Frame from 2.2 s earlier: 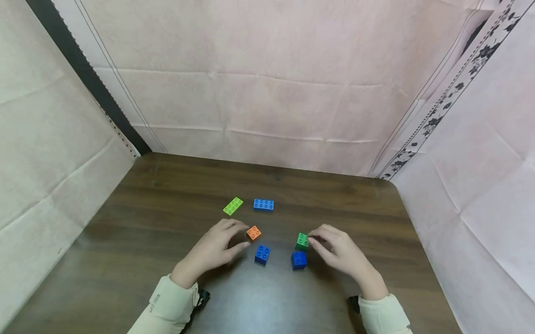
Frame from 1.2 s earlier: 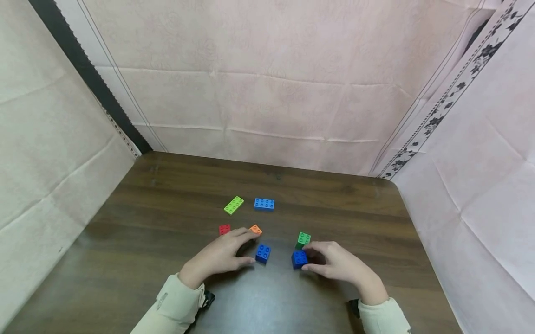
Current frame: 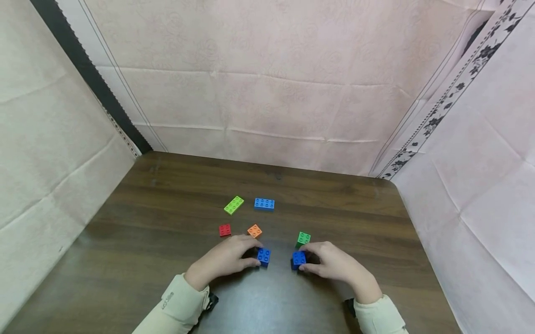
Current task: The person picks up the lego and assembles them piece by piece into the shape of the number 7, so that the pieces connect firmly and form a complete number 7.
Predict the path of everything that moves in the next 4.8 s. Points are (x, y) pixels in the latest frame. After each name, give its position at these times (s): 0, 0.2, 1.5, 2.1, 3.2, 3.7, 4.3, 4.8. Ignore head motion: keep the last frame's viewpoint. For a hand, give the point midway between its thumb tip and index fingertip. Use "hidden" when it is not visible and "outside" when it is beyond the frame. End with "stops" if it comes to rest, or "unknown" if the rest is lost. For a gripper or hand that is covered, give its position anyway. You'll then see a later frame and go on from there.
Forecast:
blue square lego brick: (298, 259) (299, 259) (285, 250) (276, 247) (269, 250) stops
right hand: (297, 261) (297, 260) (283, 251) (274, 249) (265, 254) stops

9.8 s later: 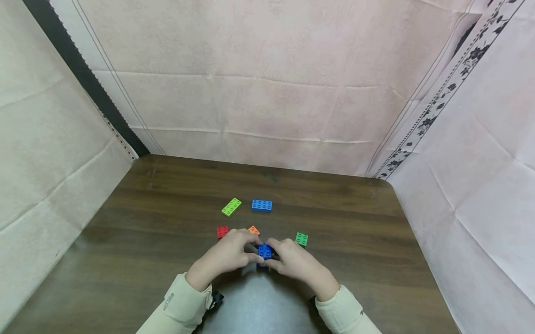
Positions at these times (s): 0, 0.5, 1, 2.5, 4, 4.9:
right hand: (263, 258) (262, 258) (262, 258) (278, 239) (294, 242) (292, 241)

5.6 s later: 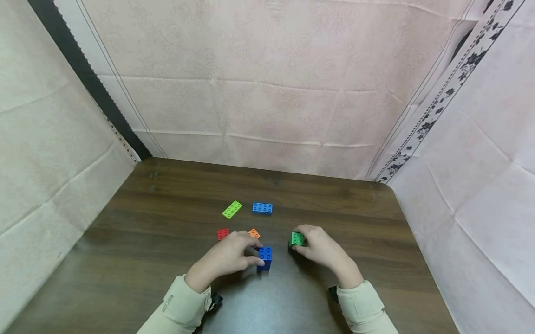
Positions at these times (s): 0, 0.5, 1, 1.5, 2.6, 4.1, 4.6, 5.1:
green square lego brick: (298, 239) (293, 237) (290, 239) (286, 241) (281, 243) (269, 247) stops
right hand: (291, 242) (287, 240) (283, 241) (279, 245) (275, 247) (262, 253) stops

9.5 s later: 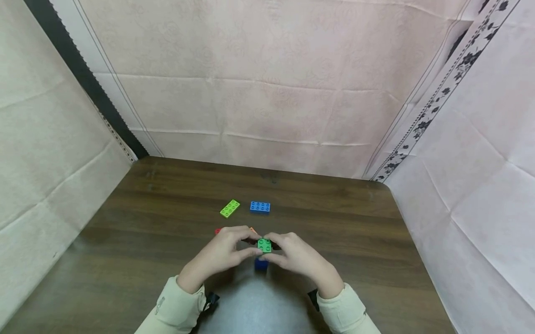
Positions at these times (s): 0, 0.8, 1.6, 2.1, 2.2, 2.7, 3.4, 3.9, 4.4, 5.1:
left hand: (261, 249) (260, 249) (260, 249) (260, 250) (261, 250) (263, 250) (265, 252) (265, 253) (265, 252) (251, 223)
right hand: (258, 252) (258, 253) (258, 253) (259, 252) (259, 252) (262, 261) stops

